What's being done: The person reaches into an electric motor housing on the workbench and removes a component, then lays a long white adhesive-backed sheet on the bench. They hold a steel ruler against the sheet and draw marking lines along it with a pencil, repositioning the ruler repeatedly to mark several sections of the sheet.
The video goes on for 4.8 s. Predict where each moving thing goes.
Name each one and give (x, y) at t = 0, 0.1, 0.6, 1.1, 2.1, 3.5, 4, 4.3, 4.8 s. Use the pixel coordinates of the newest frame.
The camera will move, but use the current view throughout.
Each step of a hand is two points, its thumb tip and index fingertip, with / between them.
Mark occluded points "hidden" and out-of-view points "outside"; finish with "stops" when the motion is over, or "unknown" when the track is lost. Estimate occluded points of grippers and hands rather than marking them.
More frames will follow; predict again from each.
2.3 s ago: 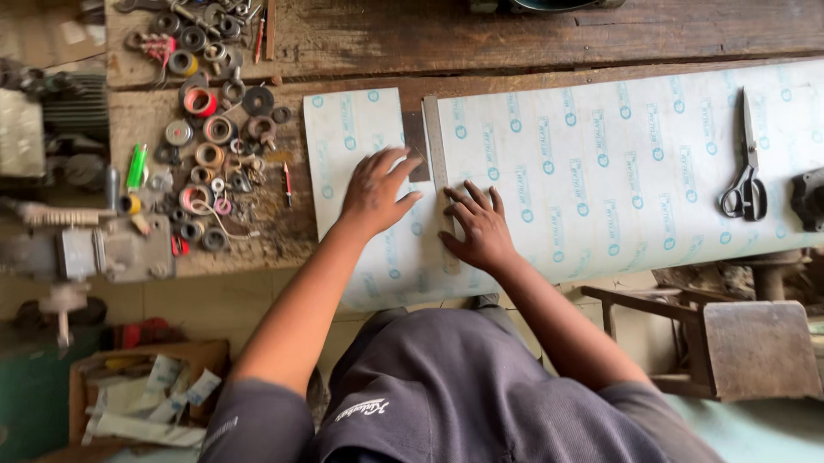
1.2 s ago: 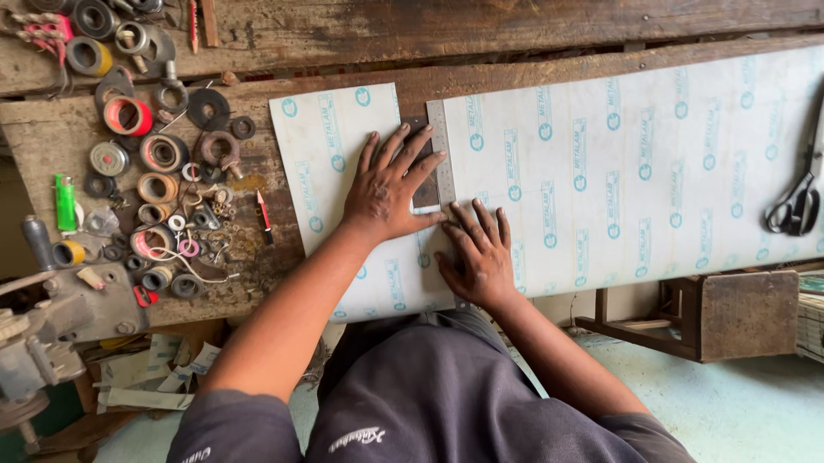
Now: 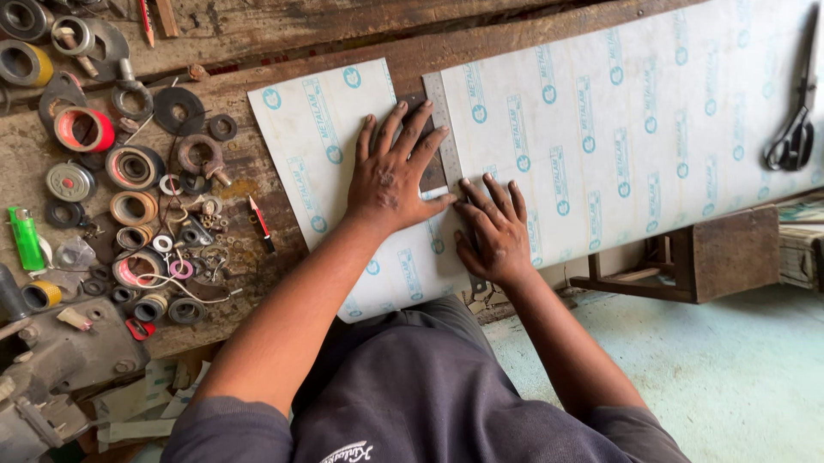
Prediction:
steel ruler: (455, 179) (454, 178) (442, 180) (436, 184) (466, 175) (458, 187) stops
short red and black pencil: (261, 224) (261, 224) (261, 224) (261, 224) (464, 183) (467, 216) (466, 217) (460, 220) (468, 216)
left hand: (447, 200)/(442, 130) (447, 198)/(442, 128) (438, 194)/(429, 128) (437, 189)/(424, 129) (458, 184)/(450, 112) (442, 170)/(443, 139) stops
right hand: (461, 234)/(461, 204) (462, 232)/(462, 204) (639, 173)/(661, 165) (715, 108)/(738, 97) (468, 184)/(459, 153) (460, 211)/(464, 207) (456, 214)/(462, 210) (454, 215)/(460, 211) (463, 216)/(468, 211)

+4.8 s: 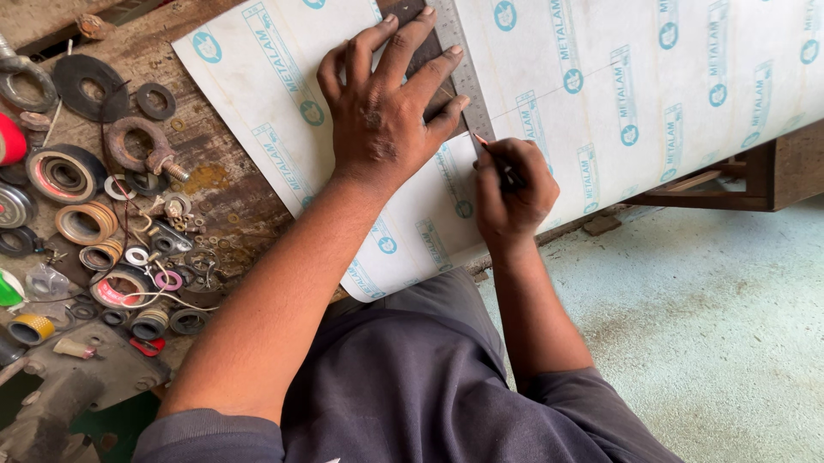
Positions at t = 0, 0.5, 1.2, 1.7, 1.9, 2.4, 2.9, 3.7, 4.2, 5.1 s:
steel ruler: (479, 125) (504, 97) (623, 36) (619, 37) (618, 38) (619, 41) (616, 46) (620, 40) (617, 44) (615, 56)
short red and black pencil: (496, 158) (532, 141) (669, 80) (652, 84) stops
left hand: (453, 97)/(451, 55) (485, 79)/(482, 27) (601, 33)/outside (603, 42)/outside (605, 47)/outside (608, 49)/outside (601, 52)/outside (599, 42)/outside (603, 45)/outside (592, 44)/outside
right hand: (488, 156)/(495, 149) (520, 125)/(525, 117) (634, 78)/(640, 67) (625, 91)/(631, 81) (626, 95)/(635, 81) (627, 102)/(637, 85) (622, 104)/(633, 91) (623, 93)/(634, 84) (623, 99)/(634, 88) (611, 96)/(631, 84)

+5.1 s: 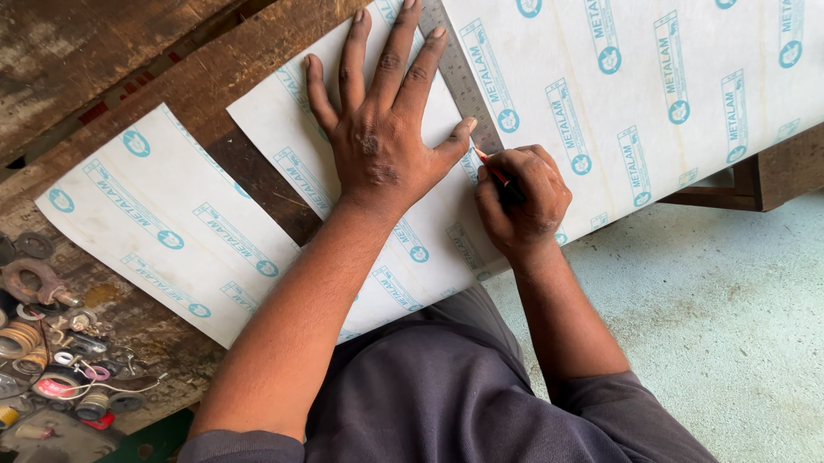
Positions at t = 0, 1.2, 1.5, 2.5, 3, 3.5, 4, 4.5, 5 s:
steel ruler: (483, 131) (486, 132) (486, 132) (490, 105) (568, 54) (572, 50) (574, 52) (576, 56) (577, 61)
short red and black pencil: (497, 174) (495, 177) (499, 173) (514, 142) (586, 104) (592, 108) (595, 111) stops
left hand: (464, 116)/(438, 38) (465, 115)/(441, 34) (464, 116)/(440, 33) (471, 93)/(445, 11) (544, 52)/outside (553, 58)/outside (562, 63)/outside (565, 67)/outside (566, 63)/outside
right hand: (486, 169)/(495, 163) (489, 172)/(494, 165) (487, 171)/(491, 165) (503, 133)/(514, 129) (576, 99)/(587, 90) (580, 107)/(589, 97) (585, 112)/(595, 101) stops

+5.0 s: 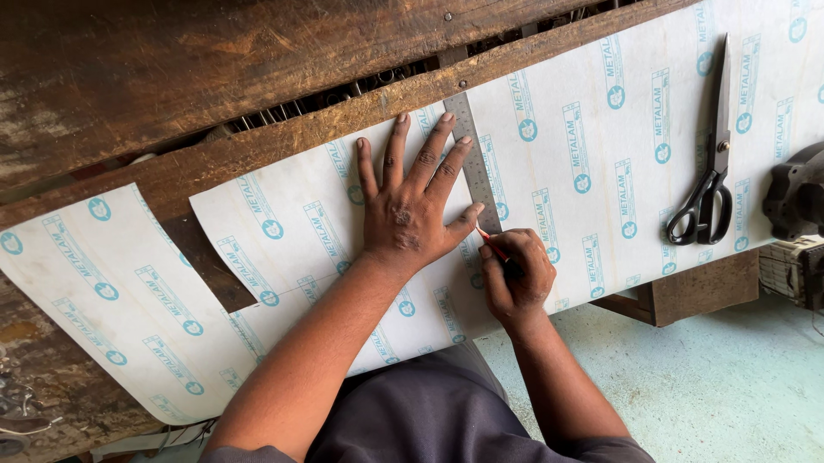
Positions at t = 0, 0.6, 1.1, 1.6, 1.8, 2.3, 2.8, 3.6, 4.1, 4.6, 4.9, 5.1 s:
steel ruler: (483, 206) (485, 210) (486, 211) (487, 212) (487, 212) (486, 213) (483, 206) (486, 167) (562, 149) (569, 152) (571, 162) (572, 165)
short red and black pencil: (496, 248) (501, 256) (493, 250) (493, 250) (493, 250) (489, 254) (502, 248) (507, 205) (574, 192) (579, 200) (580, 205) (582, 212)
left hand: (476, 205)/(463, 143) (472, 203)/(463, 142) (472, 200)/(464, 140) (474, 197)/(464, 140) (474, 198)/(464, 141) (472, 198)/(463, 140) (467, 195)/(459, 136) (482, 168)/(464, 94) (552, 157)/(544, 82) (556, 167)/(554, 91) (559, 174)/(555, 99) (561, 179)/(558, 104)
right hand: (489, 247)/(496, 240) (489, 249)/(499, 246) (484, 244)/(492, 242) (483, 243)/(490, 243) (483, 243)/(490, 242) (482, 244)/(488, 243) (490, 241)/(498, 239) (498, 198)/(506, 198) (569, 187)/(577, 184) (573, 198)/(582, 192) (575, 205)/(583, 199) (576, 210)/(584, 204)

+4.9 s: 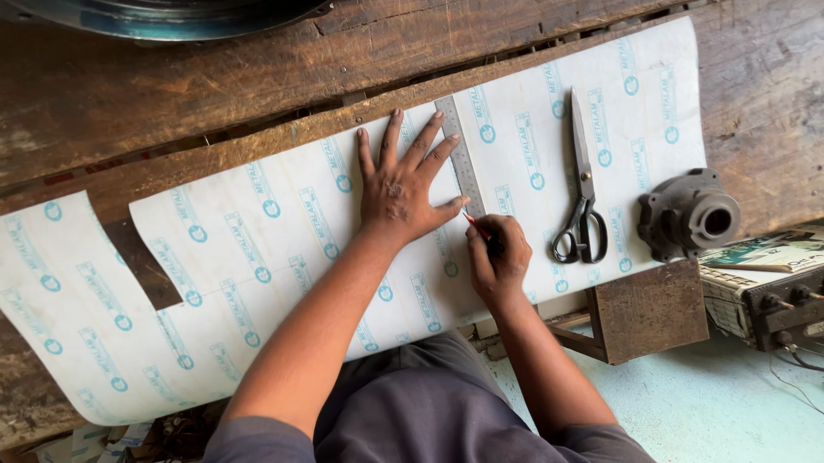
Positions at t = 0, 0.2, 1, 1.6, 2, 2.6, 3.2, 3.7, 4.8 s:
short red and black pencil: (479, 229) (481, 235) (486, 237) (481, 239) (482, 240) (480, 239) (497, 233) (601, 176) hidden
black-handled scissors: (585, 185) (585, 185) (585, 185) (585, 185) (585, 185) (585, 185) (585, 185) (572, 165) (797, 136)
left hand: (464, 203)/(454, 139) (464, 207)/(455, 143) (465, 206)/(457, 148) (466, 203)/(457, 149) (467, 204)/(457, 148) (465, 204)/(456, 148) (458, 195)/(448, 137) (445, 184)/(436, 126) (456, 187)/(446, 129)
right hand: (475, 229)/(480, 224) (476, 233)/(481, 228) (481, 237)/(486, 231) (476, 237)/(481, 231) (475, 236)/(479, 232) (473, 236)/(474, 234) (490, 220)/(497, 215) (550, 201)/(591, 173) (625, 213)/(643, 206)

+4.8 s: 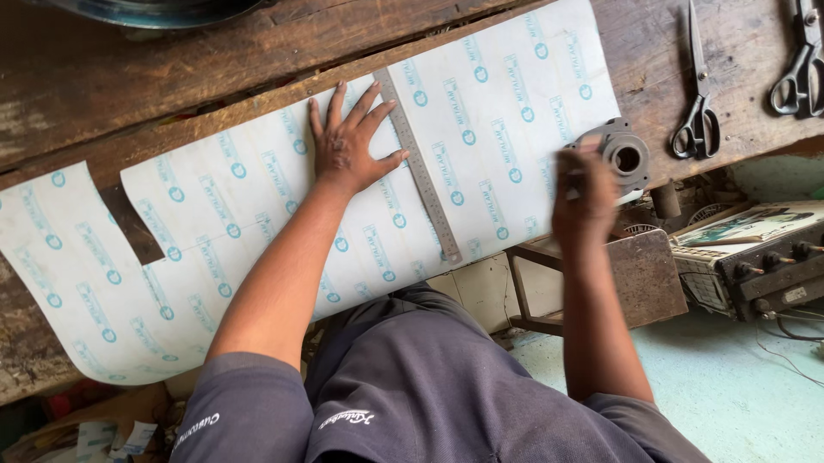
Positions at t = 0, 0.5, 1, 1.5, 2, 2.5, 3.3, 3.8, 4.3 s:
steel ruler: (418, 167) (418, 158) (488, 135) (496, 127) (499, 131) (503, 134) stops
short red and black pencil: hidden (434, 186) (501, 167) (512, 176) (520, 190) (544, 176) (515, 182) (511, 185) (506, 183)
left hand: (405, 157)/(392, 106) (409, 155)/(396, 103) (479, 134)/(468, 80) (489, 134)/(479, 80) (495, 138)/(481, 89) (495, 141)/(482, 92) (491, 137)/(481, 88) stops
right hand: (550, 164)/(561, 152) (429, 209)/(419, 195) (498, 189)/(490, 170) (510, 186)/(502, 167) (513, 192)/(505, 174) (533, 170)/(528, 154) (507, 163)/(517, 158) (502, 165)/(509, 159) (500, 164)/(506, 159)

